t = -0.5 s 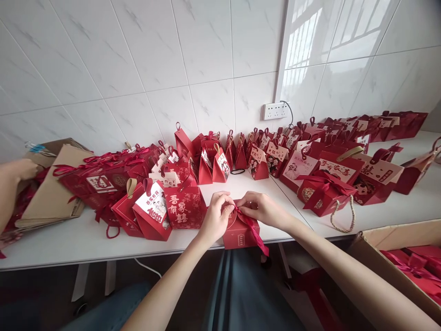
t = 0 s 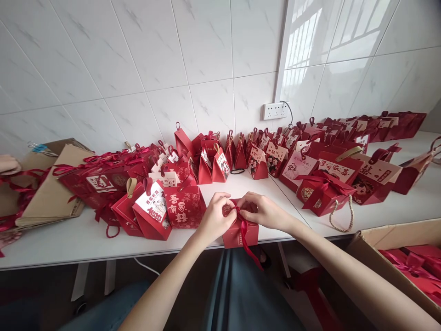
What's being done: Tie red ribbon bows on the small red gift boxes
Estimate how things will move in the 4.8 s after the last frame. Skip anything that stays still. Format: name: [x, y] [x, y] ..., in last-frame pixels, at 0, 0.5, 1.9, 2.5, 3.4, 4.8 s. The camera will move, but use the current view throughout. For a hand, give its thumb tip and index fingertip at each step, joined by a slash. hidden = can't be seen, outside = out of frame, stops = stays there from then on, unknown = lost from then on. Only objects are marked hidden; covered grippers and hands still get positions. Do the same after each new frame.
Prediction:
red satin ribbon: [243, 227] [239, 232] [231, 164] [232, 147] [230, 149] [227, 164]
left hand: [233, 210]/[233, 211] [228, 202]/[233, 200] [220, 154]/[218, 149] [222, 148]/[223, 137] [229, 142]/[228, 146] [231, 162]/[233, 167]
right hand: [242, 211]/[239, 211] [244, 213]/[240, 215] [238, 161]/[237, 172] [235, 150]/[237, 152] [242, 129]/[242, 142] [228, 170]/[227, 167]

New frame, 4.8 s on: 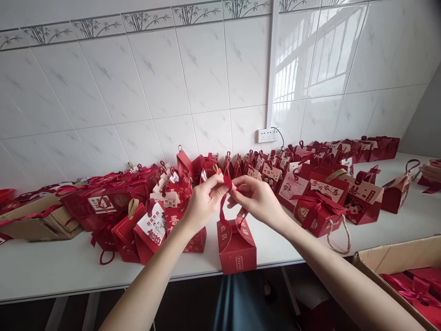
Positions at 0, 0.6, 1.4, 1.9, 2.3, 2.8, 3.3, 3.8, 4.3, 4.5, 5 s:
red satin ribbon: [227, 187] [237, 215] [236, 231] [236, 231] [236, 233] [236, 234] [232, 231] [225, 230] [229, 225] [231, 225] [233, 223]
left hand: [230, 185]/[232, 189] [197, 228]/[205, 230] [217, 240]/[216, 239] [218, 236]/[210, 245] [215, 238]/[207, 247] [212, 241]/[204, 250] [215, 239]/[208, 249] [215, 242]/[220, 232] [227, 222]/[227, 222] [232, 218]/[231, 223] [230, 214]/[230, 221]
right hand: [228, 192]/[228, 189] [272, 189]/[270, 188] [253, 225]/[256, 231] [251, 227]/[263, 236] [255, 232]/[267, 238] [258, 232]/[266, 236] [243, 220]/[242, 228] [233, 222]/[231, 230] [232, 225]/[232, 226] [231, 225]/[231, 227] [235, 218]/[234, 229]

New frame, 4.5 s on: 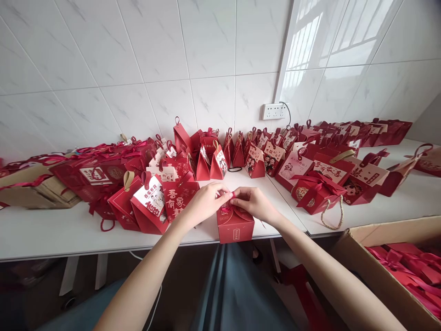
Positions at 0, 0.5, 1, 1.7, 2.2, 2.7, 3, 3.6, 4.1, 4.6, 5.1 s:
left hand: [231, 194]/[230, 199] [230, 190]/[229, 197] [226, 193]/[227, 196] [228, 190]/[228, 195] [227, 190]/[225, 194] [225, 198]/[224, 205] [233, 189]/[235, 190] [224, 198]/[225, 198] [229, 203]/[227, 199] [229, 197]/[227, 199] [228, 195]/[223, 199]
right hand: [230, 200]/[230, 203] [234, 194]/[233, 204] [229, 196]/[237, 209] [234, 196]/[230, 200] [232, 198]/[231, 202] [230, 199]/[226, 201] [232, 202]/[227, 205] [232, 200]/[228, 202] [233, 199]/[231, 202] [233, 197]/[230, 201] [235, 206]/[233, 204]

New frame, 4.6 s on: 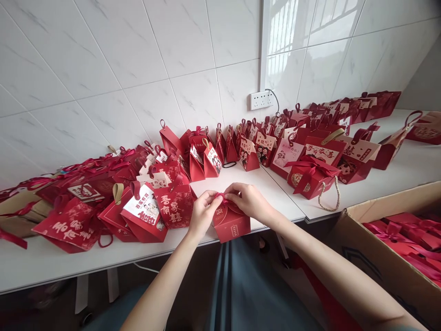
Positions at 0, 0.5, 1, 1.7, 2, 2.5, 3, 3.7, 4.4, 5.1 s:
small red gift box with rounded flaps: [231, 221] [231, 221] [231, 221] [231, 221] [231, 221] [231, 221] [231, 221] [231, 216] [230, 205] [230, 210]
red satin ribbon: [223, 198] [223, 201] [226, 201] [225, 204] [223, 203] [224, 202] [225, 203] [231, 203] [228, 195] [229, 199]
left hand: [222, 196]/[221, 197] [221, 194]/[217, 198] [217, 197]/[213, 204] [219, 211]/[216, 217] [216, 209]/[215, 216] [210, 208]/[213, 214] [208, 207]/[213, 204] [222, 215]/[211, 203] [218, 211]/[211, 201] [215, 204]/[215, 203]
right hand: [226, 195]/[224, 199] [229, 204]/[227, 202] [237, 198]/[234, 203] [234, 196]/[246, 209] [231, 201]/[239, 208] [237, 199]/[241, 206] [242, 200]/[249, 205] [253, 187]/[242, 189] [256, 208]/[248, 193] [239, 228]/[251, 187]

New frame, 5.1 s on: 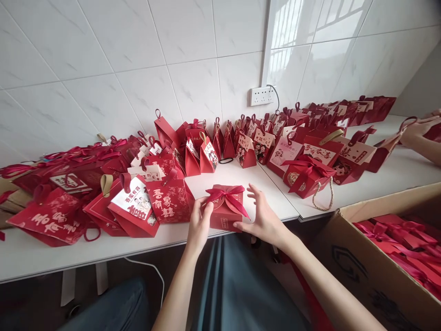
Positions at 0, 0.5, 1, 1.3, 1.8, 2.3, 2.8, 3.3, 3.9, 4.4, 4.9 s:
small red gift box with rounded flaps: [226, 208] [226, 209] [226, 212] [226, 214] [231, 215] [231, 227] [232, 225] stops
red satin ribbon: [225, 196] [225, 201] [224, 213] [223, 214] [228, 214] [228, 229] [230, 225] [226, 226] stops
left hand: [211, 201]/[210, 199] [197, 198]/[206, 214] [223, 249]/[226, 265] [191, 217]/[195, 225] [213, 208]/[210, 214] [207, 216]/[206, 218] [211, 226]/[211, 217] [211, 228]/[210, 234] [213, 216]/[214, 215] [209, 213]/[205, 235] [205, 222]/[211, 234]
right hand: [234, 226]/[247, 184] [232, 232]/[240, 185] [235, 235]/[243, 187] [237, 236]/[241, 188] [265, 207]/[248, 196] [245, 215]/[247, 226] [249, 209]/[247, 222] [241, 205]/[242, 218] [240, 204]/[237, 213] [240, 205]/[238, 216] [245, 203]/[235, 208]

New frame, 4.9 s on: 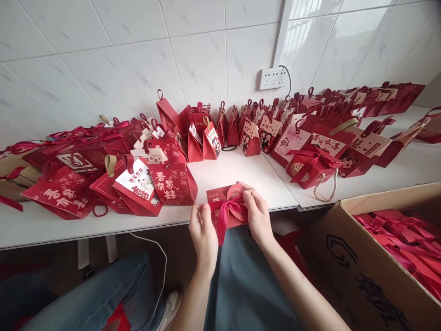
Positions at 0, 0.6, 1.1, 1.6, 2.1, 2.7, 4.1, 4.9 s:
small red gift box with rounded flaps: [227, 208] [227, 207] [231, 212] hidden hidden [236, 215] [243, 218] [230, 223]
red satin ribbon: [225, 206] [225, 207] [231, 212] [251, 227] [248, 225] [247, 223] [254, 227] [235, 228]
left hand: [205, 204]/[210, 216] [205, 202]/[208, 215] [222, 214]/[221, 211] [267, 260]/[282, 261] [266, 259]/[284, 267] [260, 251]/[278, 258] [271, 257]/[289, 265] unknown
right hand: [245, 189]/[235, 193] [247, 190]/[237, 189] [240, 235]/[254, 187] unknown

